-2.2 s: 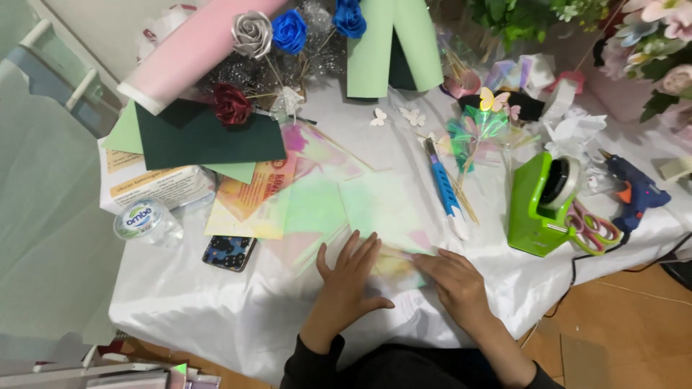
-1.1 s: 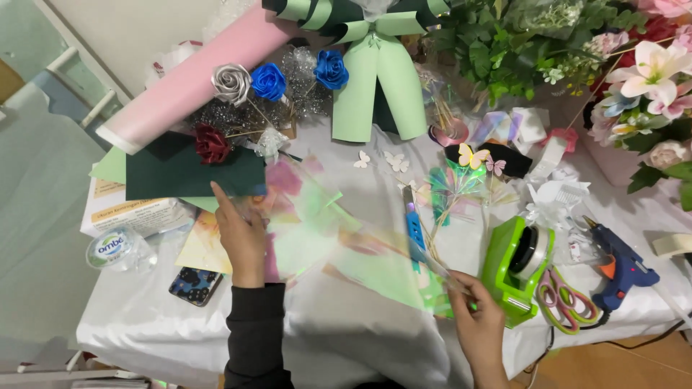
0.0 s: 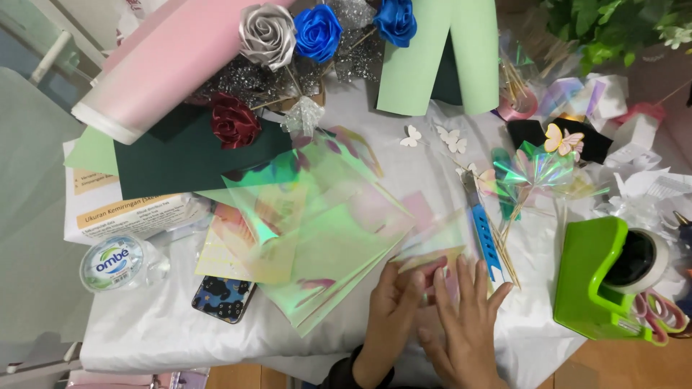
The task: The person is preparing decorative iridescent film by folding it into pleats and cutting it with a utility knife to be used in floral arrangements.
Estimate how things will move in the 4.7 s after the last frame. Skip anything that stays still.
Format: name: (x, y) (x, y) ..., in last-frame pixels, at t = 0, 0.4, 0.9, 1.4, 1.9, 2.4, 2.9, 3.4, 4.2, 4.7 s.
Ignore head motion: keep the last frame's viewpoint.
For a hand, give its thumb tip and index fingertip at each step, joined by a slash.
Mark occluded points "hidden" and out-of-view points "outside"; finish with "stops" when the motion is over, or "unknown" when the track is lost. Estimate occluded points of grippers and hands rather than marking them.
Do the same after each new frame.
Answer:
iridescent film sheet: (432, 270) (449, 310) (447, 318) (450, 310) (448, 316) (469, 299) (466, 300) (432, 271) (404, 249) (400, 248)
left hand: (419, 275)/(428, 271) (418, 278)/(426, 282) (421, 289)/(426, 295) (423, 288)/(434, 296) (412, 281)/(426, 287) (417, 302)/(422, 278) (409, 295)/(417, 289) (379, 278)/(385, 269) (365, 260)/(368, 253) (366, 265)/(370, 257)
right hand: (421, 324)/(440, 273) (520, 290)/(484, 259) (514, 291)/(488, 268) (501, 289)/(493, 283) (496, 288)/(493, 277) (533, 286)/(536, 275) (531, 283)/(531, 275) (491, 239)/(487, 235) (402, 283)/(428, 236) (406, 281)/(427, 232)

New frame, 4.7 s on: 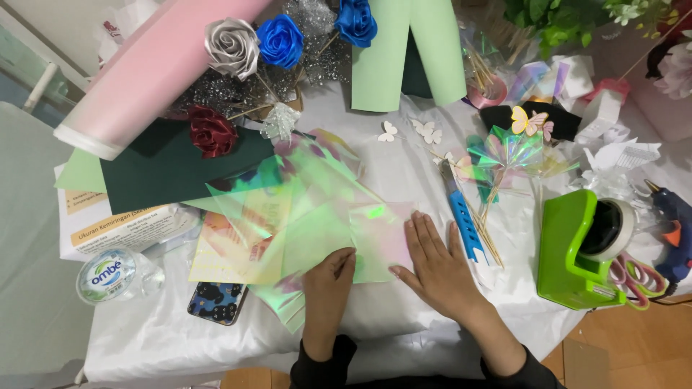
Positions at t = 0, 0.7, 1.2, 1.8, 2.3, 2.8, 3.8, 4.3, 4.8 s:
iridescent film sheet: (384, 240) (381, 243) (381, 244) (385, 235) (386, 238) (384, 240) (400, 242) stops
blue utility knife: (463, 219) (463, 219) (463, 219) (463, 219) (463, 219) (463, 219) (506, 246) (468, 346) (453, 334)
left hand: (352, 258)/(356, 251) (350, 275)/(343, 254) (350, 280)/(339, 251) (389, 250)/(391, 226) (394, 234)/(399, 211) (400, 233)/(409, 206) (408, 231)/(403, 205) (409, 230)/(405, 204) (414, 230)/(405, 204)
right hand: (393, 271)/(407, 222) (392, 269)/(405, 225) (391, 269)/(405, 225) (389, 270)/(403, 225) (391, 268)/(404, 225) (403, 293)/(417, 244) (508, 282)/(522, 252) outside/(472, 333) (459, 376)/(457, 322)

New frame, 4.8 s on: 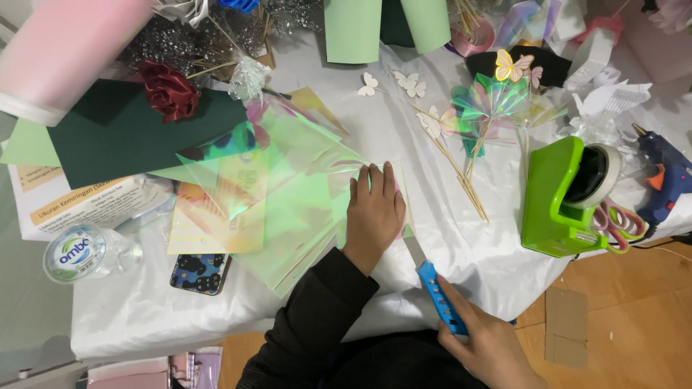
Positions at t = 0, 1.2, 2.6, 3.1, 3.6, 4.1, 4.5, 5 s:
iridescent film sheet: (381, 202) (379, 202) (379, 201) (377, 200) (376, 199) (375, 201) (379, 201) (375, 186)
blue utility knife: (435, 290) (422, 269) (417, 237) (416, 221) (406, 202) (420, 173) (467, 157) (455, 184)
left hand: (396, 190)/(386, 163) (410, 196)/(385, 162) (398, 194)/(383, 162) (398, 194)/(383, 162) (394, 192)/(382, 161) (397, 197)/(382, 162) (410, 197)/(383, 162) (366, 188)/(383, 165)
right hand: (443, 328)/(441, 278) (424, 305)/(425, 261) (421, 272)/(422, 231) (420, 258)/(418, 215) (409, 236)/(408, 196) (412, 208)/(422, 166) (464, 191)/(484, 167) (390, 230)/(388, 191)

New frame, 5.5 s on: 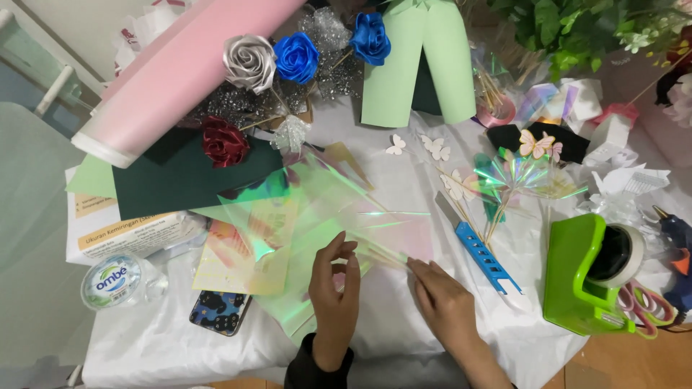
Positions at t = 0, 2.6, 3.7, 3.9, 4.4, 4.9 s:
iridescent film sheet: (381, 255) outside outside outside (484, 347) (486, 326)
right hand: (417, 279)/(412, 263) outside outside outside (537, 380)/outside (516, 349)/(509, 347)

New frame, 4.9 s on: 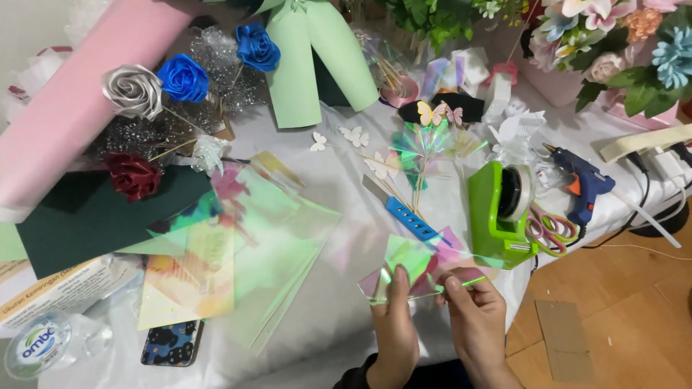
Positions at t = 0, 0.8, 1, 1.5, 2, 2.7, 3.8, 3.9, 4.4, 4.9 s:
iridescent film sheet: (424, 270) (373, 254) (378, 275) (419, 387) outside outside outside outside outside outside
left hand: (398, 272)/(403, 259) (365, 263)/(377, 258) (363, 288)/(373, 283) outside outside outside outside outside outside outside
right hand: (451, 282)/(447, 282) (421, 253)/(415, 260) (415, 282)/(406, 279) outside outside outside outside outside outside outside

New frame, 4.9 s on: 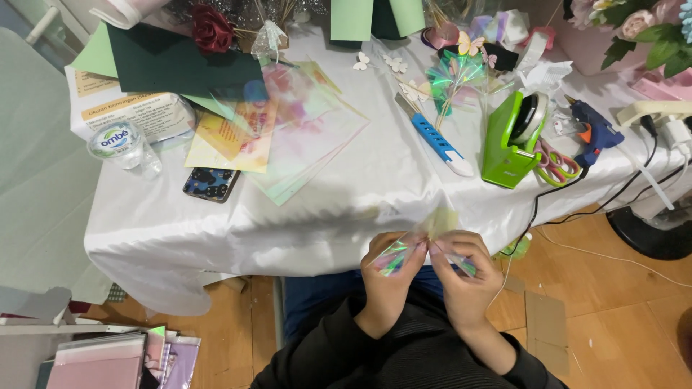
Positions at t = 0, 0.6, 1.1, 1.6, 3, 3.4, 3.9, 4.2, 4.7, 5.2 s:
iridescent film sheet: (427, 240) (425, 239) (426, 235) (424, 230) (423, 238) (433, 229) (436, 239) (435, 236) (439, 233) (442, 234)
left hand: (423, 245)/(416, 238) (424, 247)/(425, 238) (422, 246)/(425, 235) (431, 251)/(430, 241) (412, 242)/(414, 242) (426, 249)/(422, 240) (421, 239)/(420, 240) (425, 238)/(419, 236) (432, 240)/(425, 238) (422, 234)/(411, 250)
right hand: (433, 244)/(438, 250) (430, 249)/(436, 244) (426, 242)/(436, 236) (429, 246)/(437, 248) (440, 247)/(440, 244) (447, 246)/(447, 243) (454, 242)/(455, 232) (454, 238)/(455, 229) (460, 238)/(461, 221) (452, 242)/(457, 203)

